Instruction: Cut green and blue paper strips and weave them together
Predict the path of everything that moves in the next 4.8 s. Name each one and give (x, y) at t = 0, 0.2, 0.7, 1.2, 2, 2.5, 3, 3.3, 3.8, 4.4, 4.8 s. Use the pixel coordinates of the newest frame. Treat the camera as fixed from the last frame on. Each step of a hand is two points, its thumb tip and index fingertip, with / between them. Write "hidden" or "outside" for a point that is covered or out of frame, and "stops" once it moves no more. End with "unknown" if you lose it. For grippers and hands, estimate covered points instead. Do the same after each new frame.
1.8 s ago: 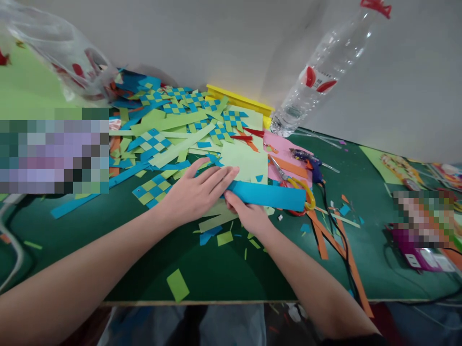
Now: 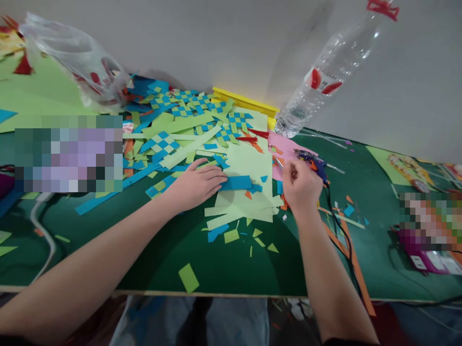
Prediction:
blue paper strip: (225, 184) (224, 183) (236, 183) (237, 184) (234, 183) (238, 184) (232, 188) (232, 189) (232, 190) stops
red and yellow scissors: (282, 168) (282, 168) (290, 182) (308, 170) (277, 196) (275, 196) (275, 196) (274, 196) (267, 194) (267, 196) (271, 199)
left hand: (222, 185)/(228, 182) (220, 181)/(223, 180) (224, 189)/(240, 183) (220, 187)/(238, 185) (220, 186)/(232, 185) (221, 188)/(238, 187) (214, 189)/(239, 181) (215, 189)/(240, 181) (210, 188)/(240, 181) (225, 188)/(243, 178) (219, 191)/(228, 188)
right hand: (288, 163)/(285, 170) (304, 168)/(303, 171) (290, 191)/(299, 191) (304, 184)/(320, 171) (281, 208)/(282, 188) (281, 207)/(280, 188) (282, 204)/(276, 185) (281, 204)/(275, 185) (272, 204)/(270, 187) (273, 207)/(270, 190) (276, 208)/(274, 191)

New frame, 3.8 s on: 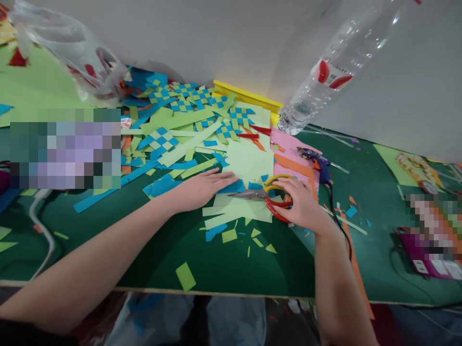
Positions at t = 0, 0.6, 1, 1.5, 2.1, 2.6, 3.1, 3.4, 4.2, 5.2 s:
left hand: (208, 187)/(239, 180) (224, 187)/(242, 177) (218, 190)/(227, 186) (212, 186)/(237, 187) (211, 186)/(237, 186) (215, 187)/(237, 186) (218, 189)/(229, 181) (221, 190)/(233, 184) (219, 188)/(234, 184) (219, 190)/(226, 188)

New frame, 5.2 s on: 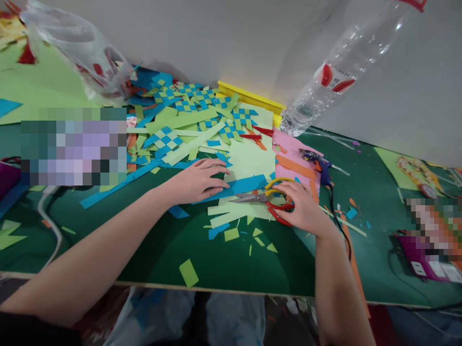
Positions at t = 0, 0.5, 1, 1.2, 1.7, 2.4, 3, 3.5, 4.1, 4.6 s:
red and yellow scissors: (266, 197) (262, 196) (258, 197) (258, 198) (258, 198) (256, 197) (251, 199) (246, 201) (241, 209) (277, 188)
left hand: (222, 189)/(229, 187) (220, 187)/(236, 186) (220, 187)/(236, 186) (221, 188)/(237, 186) (225, 185)/(238, 178) (220, 186)/(237, 186) (221, 188)/(236, 185) (220, 188)/(236, 186) (224, 189)/(236, 186) (222, 176)/(226, 171)
right hand: (273, 207)/(271, 190) (269, 205)/(268, 188) (265, 207)/(263, 189) (264, 208)/(262, 191) (265, 209)/(264, 191) (264, 207)/(262, 190) (258, 209)/(256, 192) (252, 210)/(249, 194) (250, 217)/(245, 199) (280, 198)/(282, 179)

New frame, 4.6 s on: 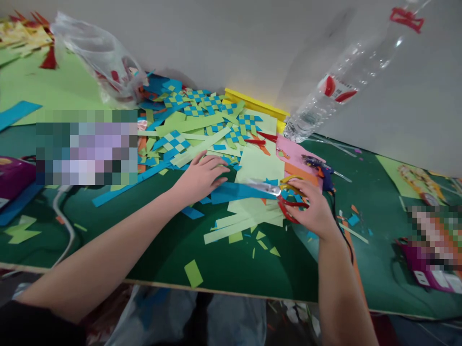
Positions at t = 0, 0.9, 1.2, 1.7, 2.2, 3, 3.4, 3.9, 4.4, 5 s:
blue paper strip: (235, 189) (247, 190) (247, 178) (234, 163) (223, 166) (215, 172) (210, 168) (208, 167) (207, 168) (203, 168)
red and yellow scissors: (280, 192) (287, 182) (287, 182) (288, 188) stops
left hand: (227, 180)/(231, 174) (224, 182)/(232, 186) (223, 171)/(230, 168) (226, 171)/(224, 160) (228, 171)/(225, 165) (236, 191)/(239, 169) (234, 185)/(236, 170) (234, 182)/(232, 160) (233, 179)/(230, 161) (233, 177)/(228, 169)
right hand: (283, 203)/(286, 184) (285, 193)/(296, 180) (287, 189)/(295, 179) (258, 190)/(256, 180) (239, 184)/(237, 185) (252, 183)/(248, 181) (242, 191)/(250, 171) (246, 188)/(247, 180) (249, 187)/(258, 177) (249, 186)/(254, 182)

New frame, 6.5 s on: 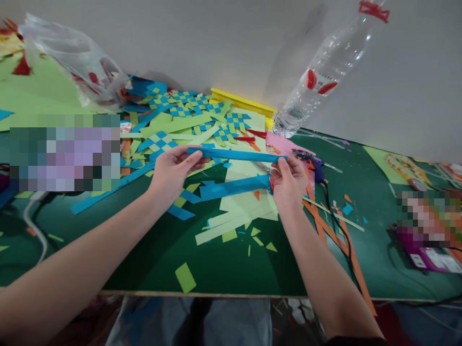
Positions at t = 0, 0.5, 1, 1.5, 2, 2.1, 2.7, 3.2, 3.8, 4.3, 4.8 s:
blue paper strip: (235, 155) (237, 157) (236, 157) (244, 155) (267, 181) (265, 182) (270, 186) (271, 188) (271, 190) (265, 180) (259, 172)
left hand: (202, 152)/(200, 148) (206, 155)/(203, 154) (202, 153)/(200, 153) (206, 156)/(204, 156) (225, 176)/(222, 173) (228, 181)/(224, 175) (227, 182)/(224, 183) (231, 184)/(223, 185) (233, 186)/(226, 190) (232, 184)/(222, 187) (230, 180)/(219, 183)
right hand: (280, 157)/(283, 157) (284, 157)/(286, 157) (282, 158)/(285, 159) (285, 157)/(285, 155) (239, 179)/(240, 174) (239, 178)/(239, 175) (239, 178)/(237, 179) (238, 179)/(237, 179) (236, 181)/(234, 182) (237, 179)/(238, 179) (247, 171)/(246, 172)

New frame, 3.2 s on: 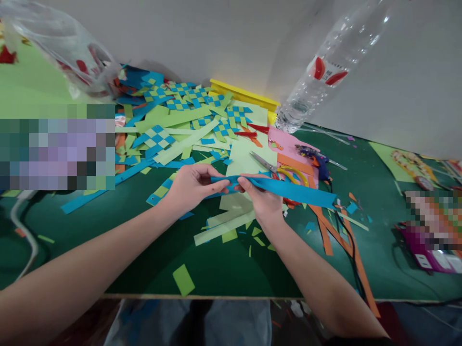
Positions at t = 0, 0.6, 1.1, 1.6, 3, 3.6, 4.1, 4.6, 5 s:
blue paper strip: (274, 187) (274, 189) (268, 178) (262, 170) (248, 171) (250, 173) (248, 174) (247, 180) (247, 184)
left hand: (231, 183)/(224, 183) (234, 185)/(226, 189) (233, 182)/(222, 185) (231, 178)/(219, 181) (232, 187)/(228, 192) (234, 194)/(227, 200) (234, 196)/(224, 199) (236, 201)/(224, 203) (234, 202)/(231, 203)
right hand: (239, 177)/(238, 177) (237, 179)/(235, 180) (238, 177)/(239, 177) (249, 169)/(248, 170) (244, 172)/(243, 178) (244, 172)/(248, 181) (246, 171)/(246, 179) (257, 166)/(257, 175) (269, 160)/(268, 171)

